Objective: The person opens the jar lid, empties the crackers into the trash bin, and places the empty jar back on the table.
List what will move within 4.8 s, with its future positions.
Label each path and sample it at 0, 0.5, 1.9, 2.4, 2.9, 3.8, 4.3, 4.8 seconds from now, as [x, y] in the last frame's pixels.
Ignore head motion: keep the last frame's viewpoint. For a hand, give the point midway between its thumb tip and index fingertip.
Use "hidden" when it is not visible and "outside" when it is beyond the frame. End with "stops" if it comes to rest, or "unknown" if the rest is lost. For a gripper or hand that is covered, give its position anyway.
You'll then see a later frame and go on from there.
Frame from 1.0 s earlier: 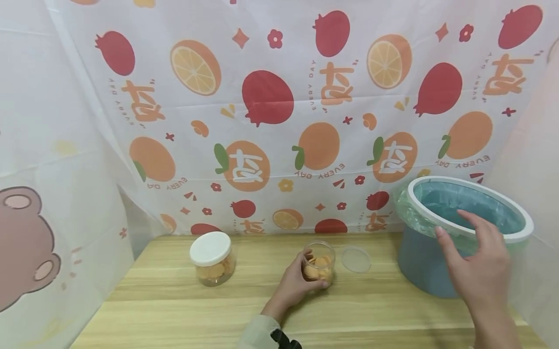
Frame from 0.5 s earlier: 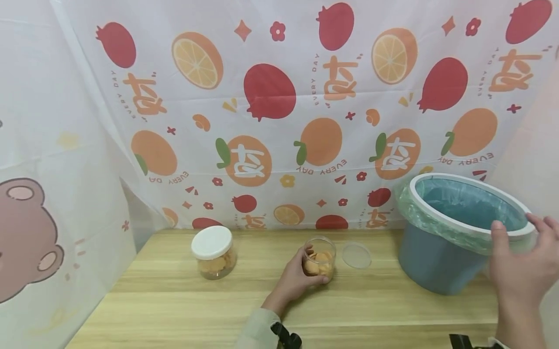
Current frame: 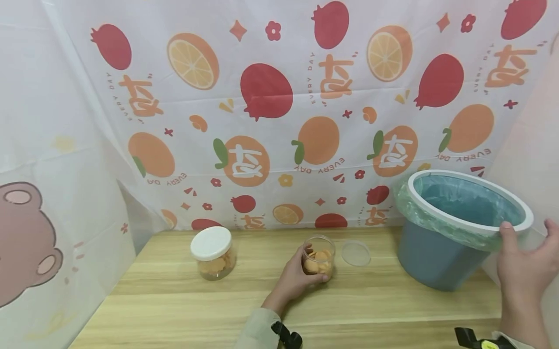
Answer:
blue trash bin with green liner: [454, 229] [454, 229] [417, 225] [412, 225] stops
right hand: [522, 223] [516, 224] [461, 215] [455, 215] [463, 215] [455, 201] [451, 202] [450, 202]

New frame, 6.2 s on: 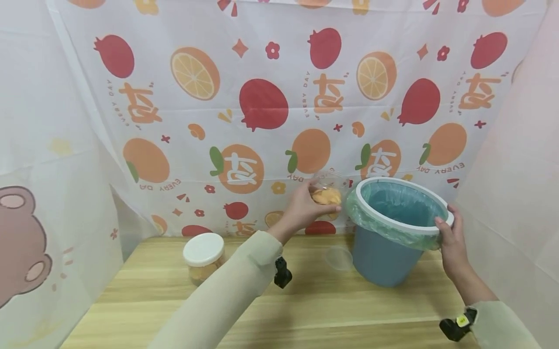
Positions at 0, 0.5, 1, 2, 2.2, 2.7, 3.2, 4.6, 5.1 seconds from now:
clear open plastic jar: [327, 194] [353, 189] [361, 183] [372, 180] [374, 180] [376, 181] [377, 183] [388, 183] [384, 171]
left hand: [315, 193] [338, 189] [342, 182] [347, 178] [349, 177] [353, 175] [354, 175] [371, 184] [366, 179]

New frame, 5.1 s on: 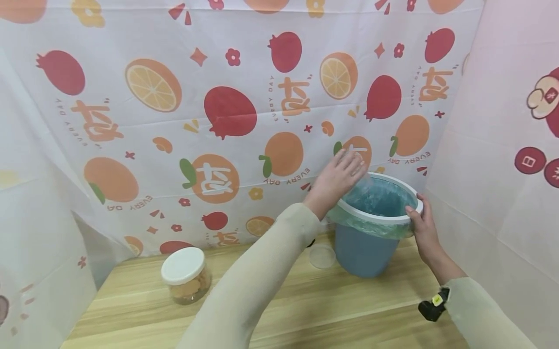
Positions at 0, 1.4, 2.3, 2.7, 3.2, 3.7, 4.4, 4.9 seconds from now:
clear open plastic jar: [354, 168] [261, 231] [268, 243] stops
left hand: [338, 177] [272, 240] [272, 255] [271, 254] [262, 253] [241, 257] [165, 262] [161, 264]

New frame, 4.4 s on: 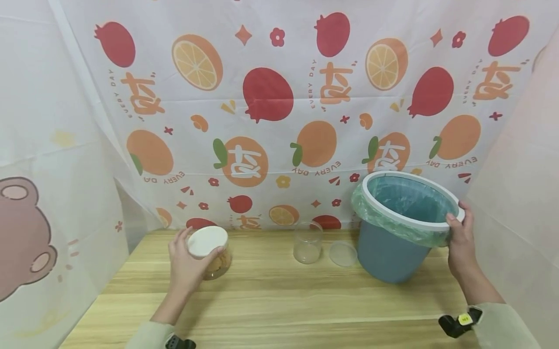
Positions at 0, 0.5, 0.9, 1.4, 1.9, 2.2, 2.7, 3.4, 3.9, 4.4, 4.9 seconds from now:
cracker jar with white lid: [210, 253] [209, 253] [209, 253] [216, 255] [231, 258] [245, 261] [268, 263] [294, 264] [308, 264] stops
left hand: [192, 240] [187, 241] [191, 243] [199, 246] [215, 250] [229, 254] [252, 256] [279, 258] [291, 259] [295, 261] [295, 263]

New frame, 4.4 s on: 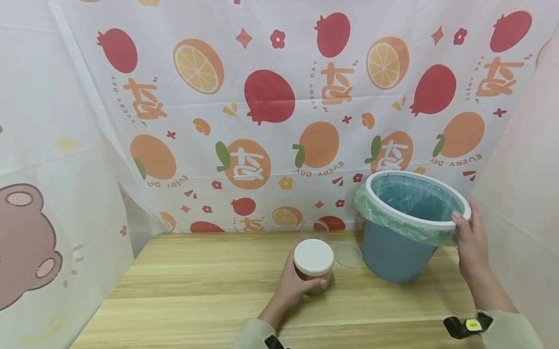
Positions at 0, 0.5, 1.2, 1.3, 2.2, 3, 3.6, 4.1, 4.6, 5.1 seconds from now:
right hand: [452, 205] [449, 200] [325, 236] [319, 239] [301, 251] [301, 256] [310, 256] stops

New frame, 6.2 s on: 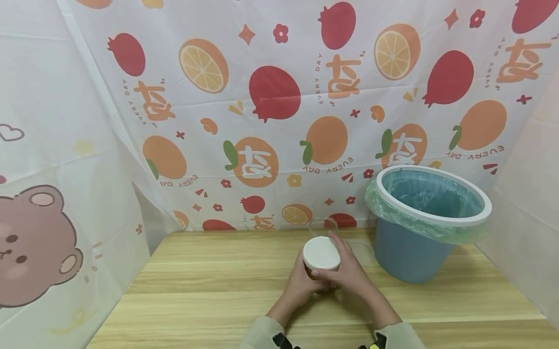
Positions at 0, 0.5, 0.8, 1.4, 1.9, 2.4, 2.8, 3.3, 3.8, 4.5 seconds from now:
right hand: [307, 252] [308, 251] [312, 252] [318, 255] [316, 256] [307, 255] [304, 252] [310, 255] [322, 256] [321, 254]

